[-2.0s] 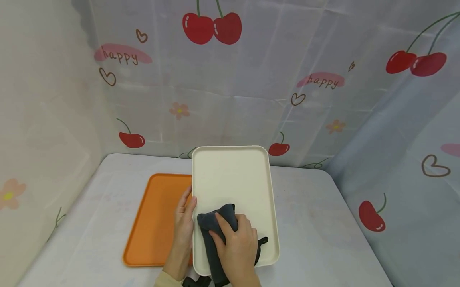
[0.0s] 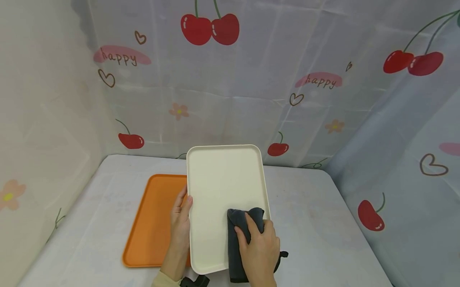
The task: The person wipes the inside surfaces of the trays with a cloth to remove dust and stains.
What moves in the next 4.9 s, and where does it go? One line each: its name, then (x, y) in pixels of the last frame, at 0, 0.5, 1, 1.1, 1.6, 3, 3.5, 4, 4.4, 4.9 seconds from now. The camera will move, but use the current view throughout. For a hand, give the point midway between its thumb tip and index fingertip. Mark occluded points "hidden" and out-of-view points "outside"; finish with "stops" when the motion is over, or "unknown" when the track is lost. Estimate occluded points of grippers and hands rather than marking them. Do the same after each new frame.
dark gray cloth: (244, 238) (227, 241) (212, 246) (211, 245) (212, 245) (258, 245) (255, 247) (237, 248) (222, 250) (210, 254)
right hand: (243, 221) (224, 227) (207, 235) (206, 236) (206, 236) (259, 228) (254, 231) (235, 234) (219, 240) (205, 248)

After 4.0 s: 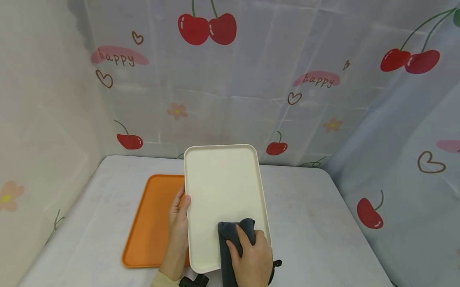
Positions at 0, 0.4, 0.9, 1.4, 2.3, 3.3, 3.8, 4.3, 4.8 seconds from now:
cream white tray: (226, 206) (227, 207) (228, 208) (225, 206) (225, 206) (224, 208) (226, 210) (239, 214) (244, 216)
dark gray cloth: (236, 247) (221, 250) (210, 254) (206, 257) (232, 253) (277, 245) (310, 245) stops
left hand: (189, 189) (190, 189) (191, 189) (189, 189) (187, 189) (188, 189) (192, 191) (210, 192) (215, 195)
right hand: (234, 234) (218, 240) (204, 248) (201, 255) (226, 249) (275, 232) (310, 228) (315, 229) (314, 232)

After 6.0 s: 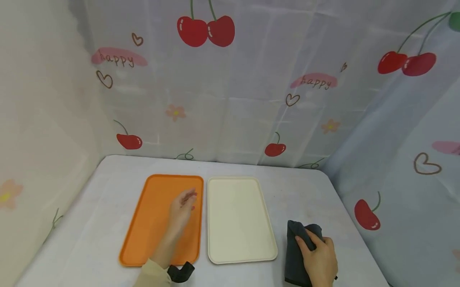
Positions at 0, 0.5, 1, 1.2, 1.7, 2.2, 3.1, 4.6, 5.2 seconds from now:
orange tray: (164, 219) (164, 219) (164, 219) (164, 219) (164, 219) (163, 218) (162, 222) (195, 204) (218, 210)
dark gray cloth: (303, 250) (300, 248) (300, 247) (300, 248) (297, 247) (296, 249) (294, 249) (296, 229) (269, 190)
left hand: (196, 193) (132, 192) (127, 200) (132, 201) (139, 204) (139, 207) (139, 201) (164, 173) (184, 176)
right hand: (306, 235) (304, 233) (304, 233) (303, 234) (301, 235) (299, 237) (297, 236) (299, 212) (274, 174)

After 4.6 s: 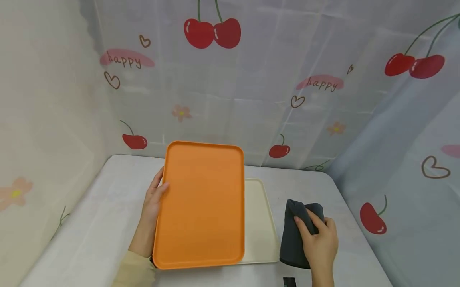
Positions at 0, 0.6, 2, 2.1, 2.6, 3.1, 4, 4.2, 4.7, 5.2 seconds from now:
orange tray: (202, 204) (223, 211) (222, 211) (223, 212) (226, 212) (230, 214) (228, 212) (228, 213) (223, 210) (222, 210)
dark gray cloth: (300, 231) (274, 192) (254, 178) (251, 178) (232, 177) (211, 179) (216, 182) (222, 182) (250, 184) (254, 186)
left hand: (169, 173) (189, 177) (191, 178) (192, 178) (193, 179) (196, 180) (193, 180) (193, 179) (188, 179) (187, 178)
right hand: (304, 215) (279, 175) (255, 160) (252, 160) (232, 159) (207, 162) (212, 165) (219, 166) (249, 168) (254, 169)

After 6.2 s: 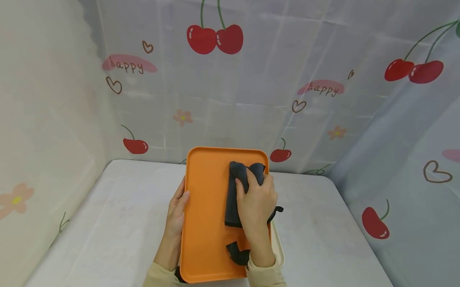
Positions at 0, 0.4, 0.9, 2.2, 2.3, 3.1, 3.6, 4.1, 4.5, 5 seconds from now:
dark gray cloth: (244, 191) (233, 192) (213, 196) (212, 198) (213, 198) (240, 195) (251, 196) (249, 196) (249, 197) (241, 199)
right hand: (244, 174) (231, 174) (209, 177) (207, 180) (209, 180) (240, 178) (251, 178) (250, 178) (251, 178) (241, 180)

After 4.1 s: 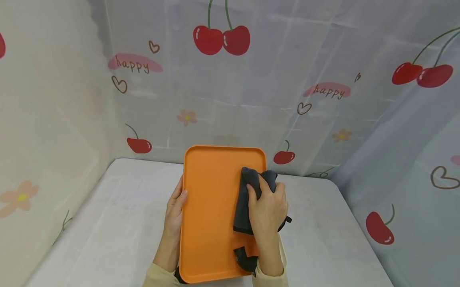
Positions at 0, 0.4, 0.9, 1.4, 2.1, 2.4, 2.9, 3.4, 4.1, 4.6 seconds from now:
dark gray cloth: (254, 199) (253, 199) (245, 201) (230, 202) (206, 208) (207, 209) (212, 210) (227, 207) (256, 209) (255, 209)
right hand: (255, 180) (255, 180) (245, 182) (228, 183) (201, 190) (202, 191) (208, 191) (224, 189) (256, 189) (256, 190)

